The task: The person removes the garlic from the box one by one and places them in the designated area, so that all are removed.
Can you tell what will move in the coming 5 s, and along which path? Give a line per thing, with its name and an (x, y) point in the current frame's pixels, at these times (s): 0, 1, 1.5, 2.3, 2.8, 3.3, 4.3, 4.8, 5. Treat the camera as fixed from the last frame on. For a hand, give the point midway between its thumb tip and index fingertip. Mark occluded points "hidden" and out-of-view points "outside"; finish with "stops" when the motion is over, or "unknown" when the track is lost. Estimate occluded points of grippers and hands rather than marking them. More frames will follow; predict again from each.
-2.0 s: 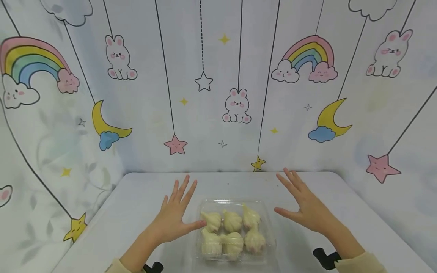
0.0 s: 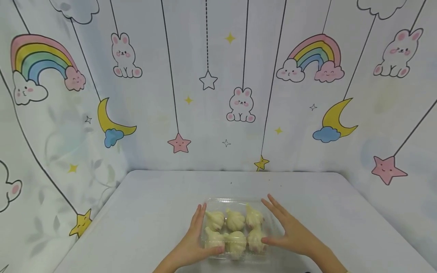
clear plastic clamshell box: (236, 231) (238, 230) (238, 229) (238, 228) (238, 226) (237, 225) (237, 223) (238, 222) (238, 219)
left hand: (215, 226) (216, 231) (216, 229) (216, 227) (214, 223) (211, 224) (206, 228) (210, 226) (210, 226)
right hand: (265, 220) (261, 236) (262, 236) (262, 231) (263, 226) (264, 221) (264, 209) (269, 186) (271, 179)

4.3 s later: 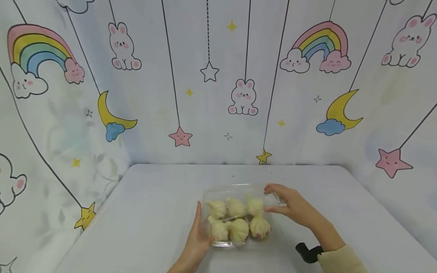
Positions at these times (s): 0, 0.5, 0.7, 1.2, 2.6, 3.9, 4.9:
left hand: (209, 222) (212, 220) stops
right hand: (267, 204) (271, 180) (274, 174) (274, 168) (261, 185) (258, 192) (234, 204)

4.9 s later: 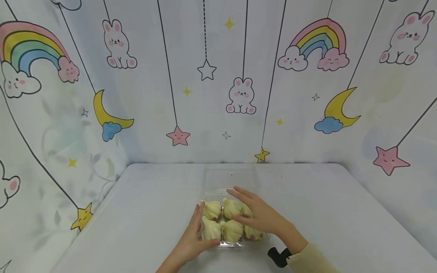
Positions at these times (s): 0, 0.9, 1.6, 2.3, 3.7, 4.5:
garlic bulb: (212, 209) (212, 209) (211, 209) (209, 208) (217, 198) (235, 192)
right hand: (232, 204) (214, 203) (207, 210) (206, 208) (215, 195) (235, 190)

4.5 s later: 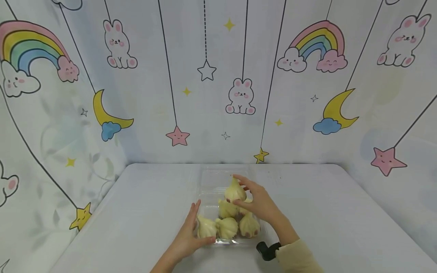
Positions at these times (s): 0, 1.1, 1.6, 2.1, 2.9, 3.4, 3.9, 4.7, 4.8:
garlic bulb: (235, 192) (268, 190) (275, 192) (276, 196) (274, 198) stops
right hand: (235, 190) (269, 188) (276, 189) (278, 194) (275, 195) (274, 195) (277, 190) (268, 193) (265, 193)

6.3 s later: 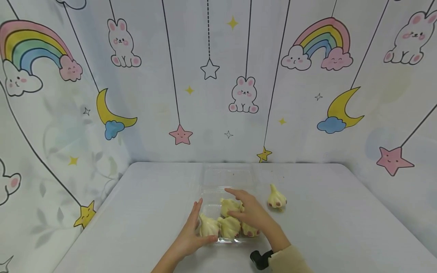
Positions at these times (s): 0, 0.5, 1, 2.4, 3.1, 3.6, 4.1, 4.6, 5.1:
garlic bulb: (230, 207) (230, 207) (228, 206) (226, 202) (231, 201) (237, 198) (247, 196) (259, 192) (273, 189)
right hand: (228, 202) (224, 203) (222, 205) (224, 199) (229, 198) (236, 196) (247, 194) (260, 190) (274, 187)

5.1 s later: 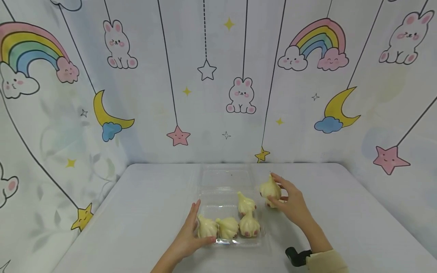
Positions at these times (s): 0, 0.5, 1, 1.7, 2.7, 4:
garlic bulb: (270, 189) (283, 187) (290, 190) (294, 195) (292, 198) (292, 200)
right hand: (272, 187) (285, 185) (292, 186) (296, 192) (294, 195) (291, 186)

